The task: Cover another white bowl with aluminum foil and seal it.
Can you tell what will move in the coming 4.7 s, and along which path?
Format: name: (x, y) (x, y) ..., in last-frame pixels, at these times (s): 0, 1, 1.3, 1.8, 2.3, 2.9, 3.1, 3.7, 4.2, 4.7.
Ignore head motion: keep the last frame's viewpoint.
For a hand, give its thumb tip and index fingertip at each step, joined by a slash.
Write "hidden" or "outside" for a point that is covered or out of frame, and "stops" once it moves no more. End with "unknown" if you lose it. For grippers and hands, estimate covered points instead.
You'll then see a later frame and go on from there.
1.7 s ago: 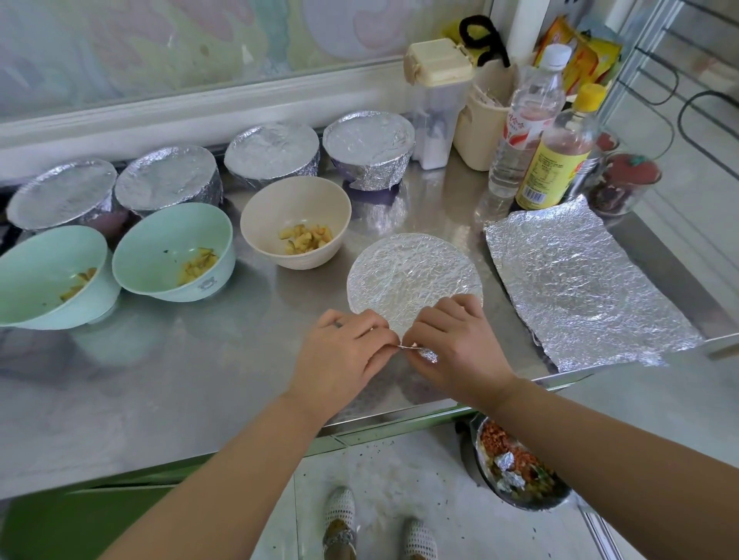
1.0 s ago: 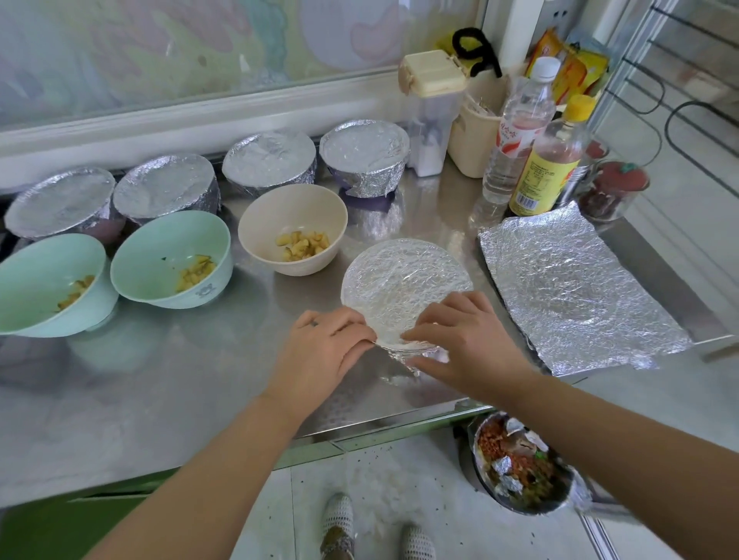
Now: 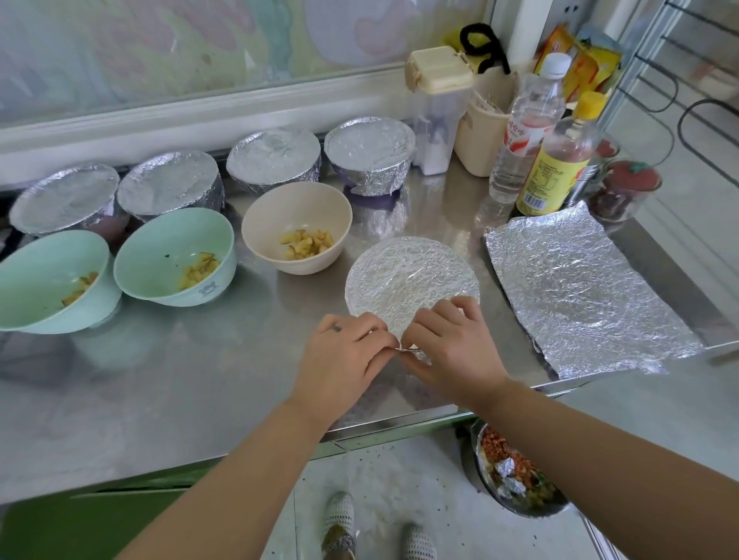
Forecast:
foil-covered bowl: (412, 292) (404, 295) (404, 292) (403, 292) (400, 290) (396, 293) (398, 295) (393, 304) (398, 298) (401, 294)
left hand: (395, 346)/(393, 347) (395, 352)/(414, 340) unknown
right hand: (401, 337)/(413, 343) (369, 333)/(388, 241) (359, 321)/(389, 236) (352, 305)/(390, 233) (366, 276)/(402, 229) (410, 250)/(418, 240) (420, 250)/(429, 241) (411, 263)/(421, 245) (405, 350)/(409, 332) (388, 351)/(391, 349)

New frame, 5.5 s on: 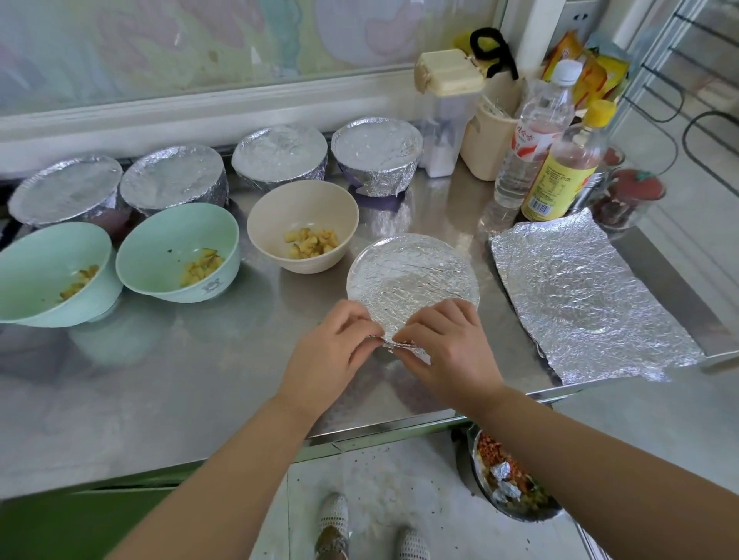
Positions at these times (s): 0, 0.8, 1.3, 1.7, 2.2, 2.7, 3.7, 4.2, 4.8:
left hand: (379, 337)/(376, 331) (381, 337)/(381, 338) (392, 351)/(385, 342) (394, 345)/(389, 341) (382, 343)/(379, 334) (391, 340)/(390, 343) stops
right hand: (397, 344)/(401, 342) (389, 336)/(403, 340) (415, 338)/(421, 344) (404, 341)/(413, 345) (423, 351)/(418, 341) (409, 339)/(417, 344) (417, 347)/(418, 343) (406, 339)/(415, 343) (418, 343)/(418, 339)

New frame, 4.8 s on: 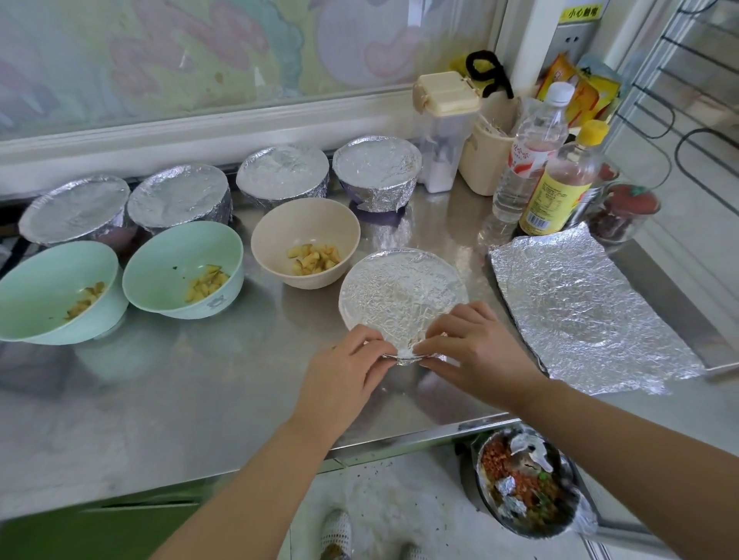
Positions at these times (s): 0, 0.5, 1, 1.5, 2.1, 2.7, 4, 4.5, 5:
left hand: (392, 357)/(390, 354) (391, 354)/(388, 354) (393, 354)/(389, 354) (389, 351)/(386, 354) (390, 353)/(388, 353) (389, 356)/(390, 355) (402, 383)/(386, 374) (411, 368)/(410, 365) (418, 373)/(420, 368)
right hand: (420, 358)/(419, 353) (411, 349)/(420, 356) (412, 352)/(420, 358) (394, 354)/(405, 359) (405, 349)/(412, 355) (404, 356)/(412, 359) (388, 334)/(408, 255) (358, 349)/(394, 253) (360, 350)/(395, 257)

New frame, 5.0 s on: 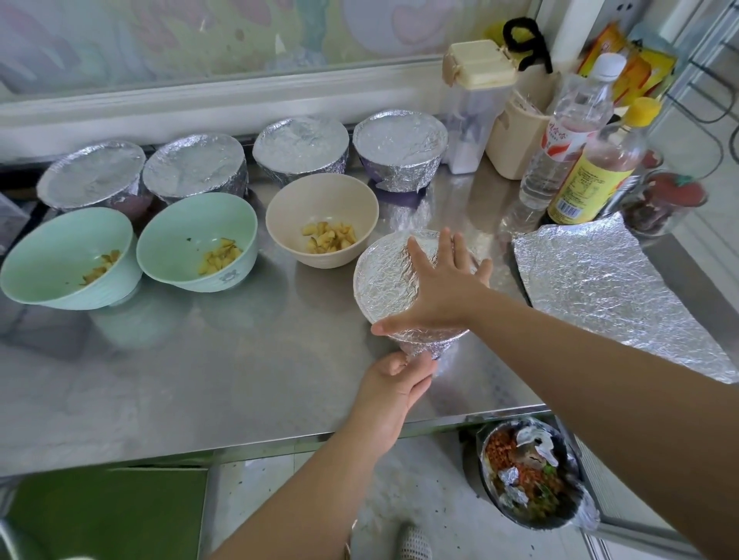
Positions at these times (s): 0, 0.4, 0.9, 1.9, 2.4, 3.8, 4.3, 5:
left hand: (431, 360)/(433, 356) (421, 354)/(427, 358) (424, 356)/(417, 348) (395, 333)/(397, 325) (385, 333)/(392, 320) (390, 334)/(395, 318) (410, 325)/(436, 346) (407, 331)/(422, 322)
right hand: (373, 334)/(413, 239) (373, 334)/(413, 240) (373, 335)/(413, 241) (379, 333)/(409, 239) (445, 346)/(442, 339) (430, 343)/(439, 344) (430, 344)/(437, 343) (384, 262)/(413, 219)

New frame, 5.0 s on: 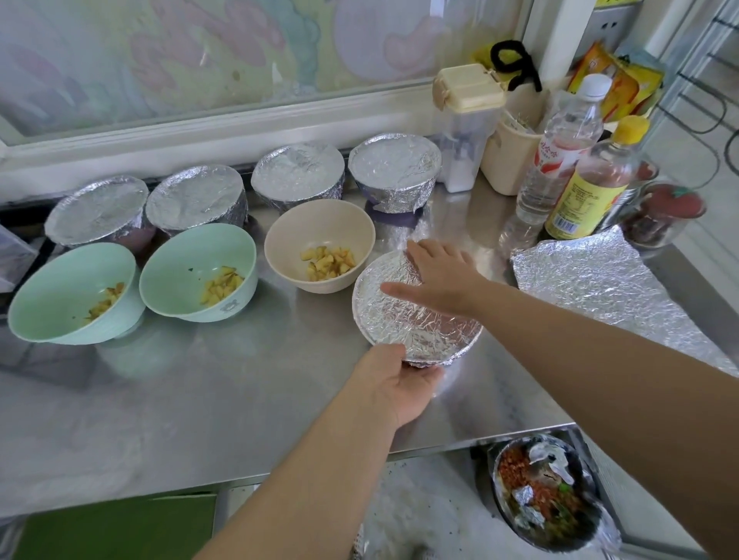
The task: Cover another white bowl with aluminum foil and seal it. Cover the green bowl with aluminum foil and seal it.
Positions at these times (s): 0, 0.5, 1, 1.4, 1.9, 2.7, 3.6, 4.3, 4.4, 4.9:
foil-covered bowl: (417, 308) (416, 306) (411, 305) (411, 307) (413, 307) (419, 300) (423, 316) (430, 306) (427, 304) (432, 223)
left hand: (408, 355)/(423, 345) (409, 359)/(421, 338) (386, 339)/(387, 322) (386, 340)/(393, 327) (385, 345)/(393, 332) (394, 337)/(397, 322) (378, 342)/(379, 331) (378, 290)/(378, 261) (382, 313)/(386, 283) (404, 269)/(403, 243)
right hand: (382, 287)/(410, 242) (386, 286)/(410, 248) (411, 291)/(441, 253) (409, 293)/(439, 247) (402, 358)/(404, 360) (465, 294)/(474, 269) (488, 308)/(464, 306) (500, 292)/(481, 294) (491, 315)/(480, 319) (481, 254)/(471, 237)

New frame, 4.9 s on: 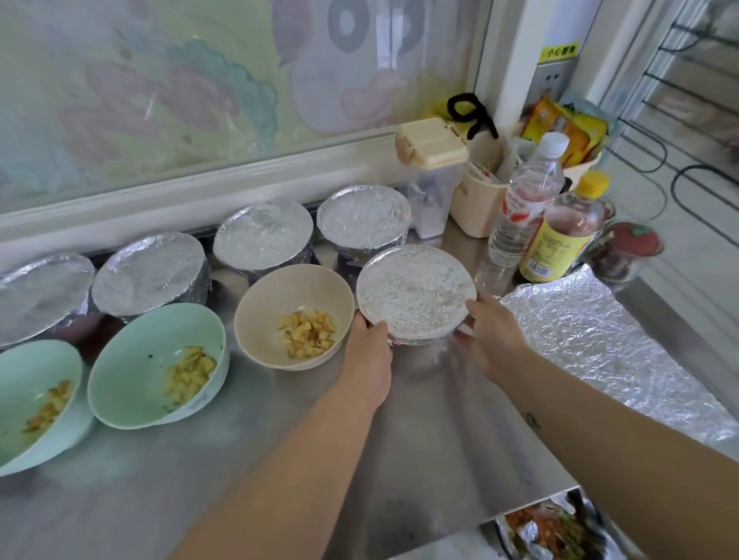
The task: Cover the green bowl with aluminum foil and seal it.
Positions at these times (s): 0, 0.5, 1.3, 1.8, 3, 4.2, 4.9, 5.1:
off-white bowl with food pieces: (294, 316) (294, 316) (370, 433) (396, 461) (396, 461) hidden hidden hidden
aluminum foil sheet: (612, 358) (612, 358) (603, 365) (626, 364) (557, 325) (396, 419) (337, 460) (342, 464)
left hand: (388, 333)/(384, 305) (308, 345)/(323, 341) (367, 479)/(373, 458) (352, 455)/(295, 435) (470, 335)/(505, 349) (314, 404)/(300, 428) (205, 441)/(219, 486) (205, 448)/(204, 443)
right hand: (464, 310)/(452, 292) (516, 375)/(539, 351) (559, 412)/(541, 379) (572, 362)/(571, 362) (547, 377)/(537, 359) (451, 388)/(451, 382) (433, 382)/(446, 409) (437, 376)/(449, 400)

